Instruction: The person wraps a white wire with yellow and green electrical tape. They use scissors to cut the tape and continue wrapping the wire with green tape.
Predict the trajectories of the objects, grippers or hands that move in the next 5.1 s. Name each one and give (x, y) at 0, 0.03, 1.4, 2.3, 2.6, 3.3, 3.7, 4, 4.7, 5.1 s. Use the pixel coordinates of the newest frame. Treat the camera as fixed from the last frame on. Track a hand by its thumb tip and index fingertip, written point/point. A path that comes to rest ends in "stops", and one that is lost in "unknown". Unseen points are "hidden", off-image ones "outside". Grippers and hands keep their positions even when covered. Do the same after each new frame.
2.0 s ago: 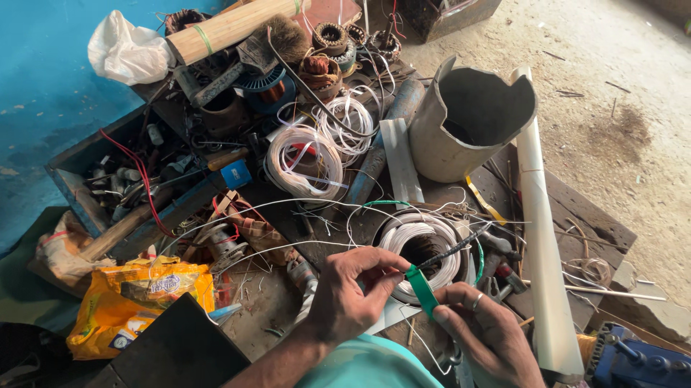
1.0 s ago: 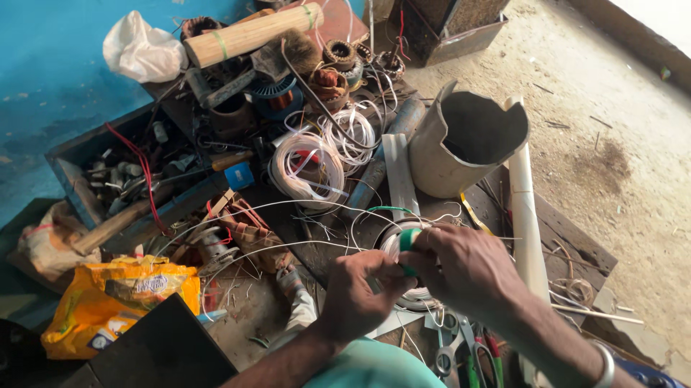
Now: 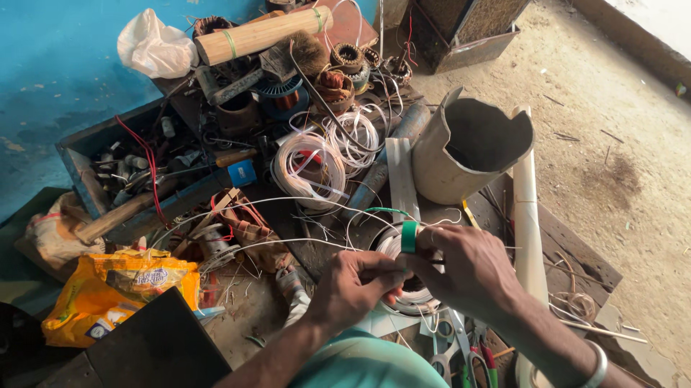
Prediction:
green electrical tape roll: (411, 237) (413, 238) (437, 282) (414, 241) (428, 275) (420, 229) (433, 259) (417, 244) (422, 254) (432, 288)
white lead wire partly wrapped in tape: (399, 268) (400, 268) (416, 264) (407, 266) (411, 253) (412, 257) (411, 243) (397, 244) (412, 234) (415, 271)
left hand: (402, 277)/(406, 278) (402, 276)/(402, 274) (418, 270)/(416, 263) (413, 276)/(404, 269) (404, 257)/(403, 252) (411, 267)/(413, 269) (397, 249)/(402, 253) (406, 239)/(403, 259) (406, 242)/(410, 233) (421, 276)/(426, 290)
right hand: (407, 260)/(422, 255) (408, 259)/(425, 257) (413, 252)/(444, 268) (403, 250)/(433, 253) (418, 238)/(439, 250) (414, 242)/(425, 247) (430, 242)/(429, 239) (412, 260)/(416, 231) (420, 229)/(433, 242) (443, 295)/(452, 273)

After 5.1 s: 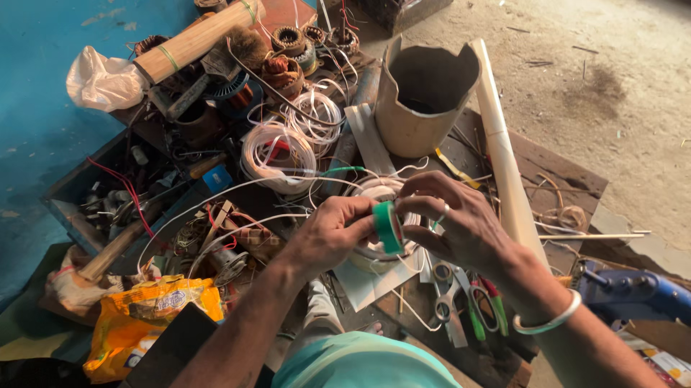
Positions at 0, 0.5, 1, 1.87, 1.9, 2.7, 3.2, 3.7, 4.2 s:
green electrical tape roll: (388, 227) (395, 197) (402, 215) (393, 210) (394, 211) (398, 211) (391, 189) (395, 216) (385, 175)
white lead wire partly wrapped in tape: (376, 219) (381, 226) (381, 191) (383, 191) (384, 191) (384, 198) (372, 197) stops
left hand: (381, 221)/(390, 233) (388, 237)/(392, 229) (378, 199)/(383, 211) (382, 197)/(379, 186) (381, 194)/(379, 186) (389, 205)/(380, 188) (375, 199)/(374, 219) (383, 208)/(381, 185) (367, 205)/(382, 222)
right hand: (401, 232)/(401, 208) (390, 213)/(401, 209) (400, 188)/(400, 174) (388, 181)/(402, 195) (391, 182)/(402, 196) (386, 184)/(411, 203) (379, 222)/(385, 185) (383, 183)/(404, 211) (376, 203)/(382, 178)

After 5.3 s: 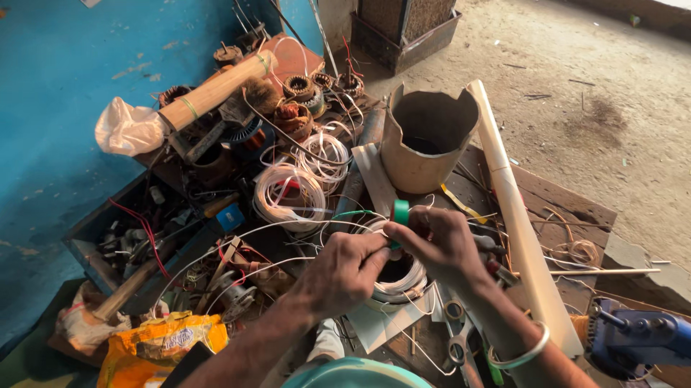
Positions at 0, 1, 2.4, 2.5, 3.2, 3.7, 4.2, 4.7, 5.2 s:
green electrical tape roll: (401, 216) (390, 248) (405, 215) (403, 224) (402, 248) (397, 224) (415, 214) (398, 254) (403, 214)
white lead wire partly wrapped in tape: (389, 246) (384, 243) (381, 234) (380, 236) (387, 227) (388, 239) (394, 232) stops
left hand: (389, 252)/(397, 255) (399, 253)/(394, 235) (385, 223)/(388, 234) (382, 229)/(385, 247) (379, 230)/(379, 240) (399, 245)/(396, 239) (398, 227)/(401, 245) (400, 237)/(402, 221) (395, 234)/(394, 240)
right hand: (390, 228)/(396, 233) (386, 227)/(395, 246) (398, 252)/(406, 217) (391, 251)/(404, 216) (403, 238)/(402, 219) (395, 222)/(407, 245) (404, 244)/(414, 219) (400, 226)/(412, 249) (398, 228)/(402, 224)

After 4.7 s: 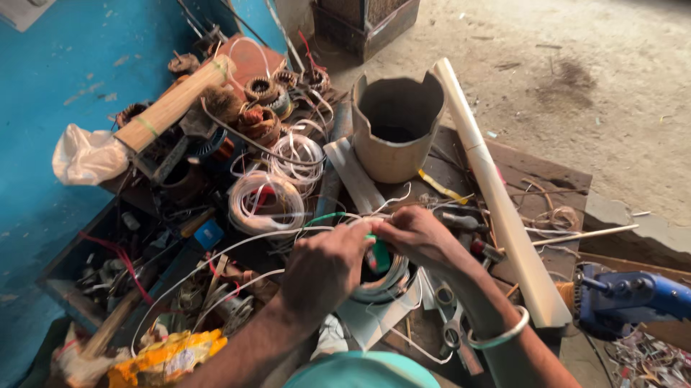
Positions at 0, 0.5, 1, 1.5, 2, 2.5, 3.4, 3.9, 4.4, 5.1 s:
green electrical tape roll: (378, 254) (376, 215) (379, 212) (375, 252) (375, 236) (377, 218) (376, 239) (375, 251) (384, 274) (364, 215)
white lead wire partly wrapped in tape: (369, 235) (365, 234) (364, 234) (367, 224) (369, 221) (357, 234) (390, 227) (379, 224) (378, 230) (366, 244)
left hand: (370, 243)/(370, 225) (366, 239)/(367, 244) (365, 229)/(371, 243) (364, 237)/(356, 240) (369, 242)/(366, 244) (368, 257)/(375, 247) (364, 242)/(367, 219) (370, 252)/(363, 235) (372, 253)/(382, 238) (366, 238)/(357, 230)
right hand: (375, 226)/(392, 247) (372, 230)/(377, 225) (381, 255)/(383, 227) (382, 223)/(382, 231) (374, 226)/(377, 228) (384, 230)/(373, 224) (388, 237)/(384, 234) (385, 237)/(382, 233) (379, 232)/(379, 236) (382, 240)/(380, 238)

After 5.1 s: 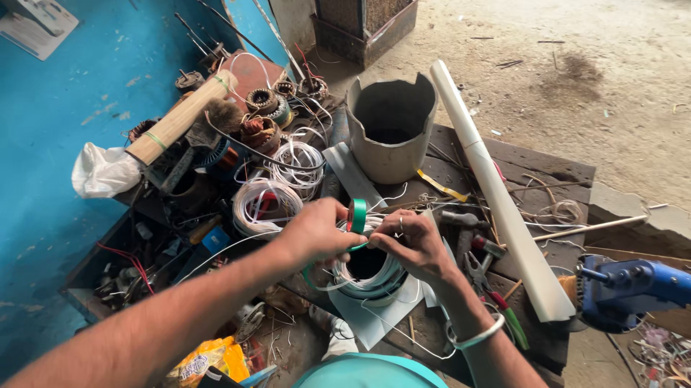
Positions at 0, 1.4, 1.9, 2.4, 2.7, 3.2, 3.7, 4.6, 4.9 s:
green electrical tape roll: (356, 218) (385, 278) (374, 248) (363, 240) (369, 270) (374, 261) (373, 269) (377, 279) (390, 256)
white lead wire partly wrapped in tape: (360, 246) (377, 244) (374, 239) (368, 263) (375, 251) (376, 250) (365, 251) (355, 254) (360, 250)
left hand: (359, 239)/(351, 232) (374, 255)/(371, 235) (353, 255)/(354, 231) (372, 255)/(360, 245) (379, 257)/(367, 254) (372, 261)/(367, 248) (358, 267)/(361, 251) (362, 280)/(370, 274) (363, 262)/(353, 250)
right hand: (375, 241)/(373, 239) (385, 245)/(389, 249) (385, 246)/(387, 248) (388, 250)/(389, 253) (387, 249)/(390, 253) (391, 241)/(391, 244) (382, 240)/(384, 245) (376, 245)/(375, 247) (378, 248)/(379, 247)

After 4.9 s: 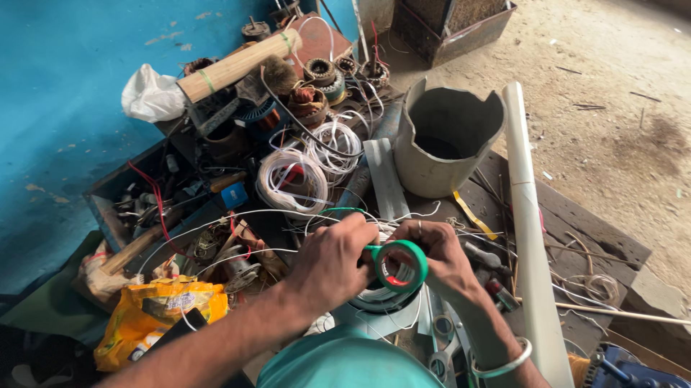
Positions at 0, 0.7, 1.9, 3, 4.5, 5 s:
green electrical tape roll: (399, 266) (346, 224) (376, 266) (371, 295) (344, 236) (368, 301)
white lead wire partly wrapped in tape: (371, 249) (364, 262) (357, 268) (380, 269) (357, 272) (365, 270)
left hand: (371, 262)/(365, 248) (376, 248)/(372, 255) (361, 302)/(369, 289) (376, 259)/(365, 232) (366, 256)/(365, 263) (367, 282)/(368, 271)
right hand: (390, 254)/(391, 253) (389, 259)/(393, 261) (387, 262)/(384, 263) (395, 264)/(398, 271) (378, 266)/(378, 264) (385, 262)/(383, 260)

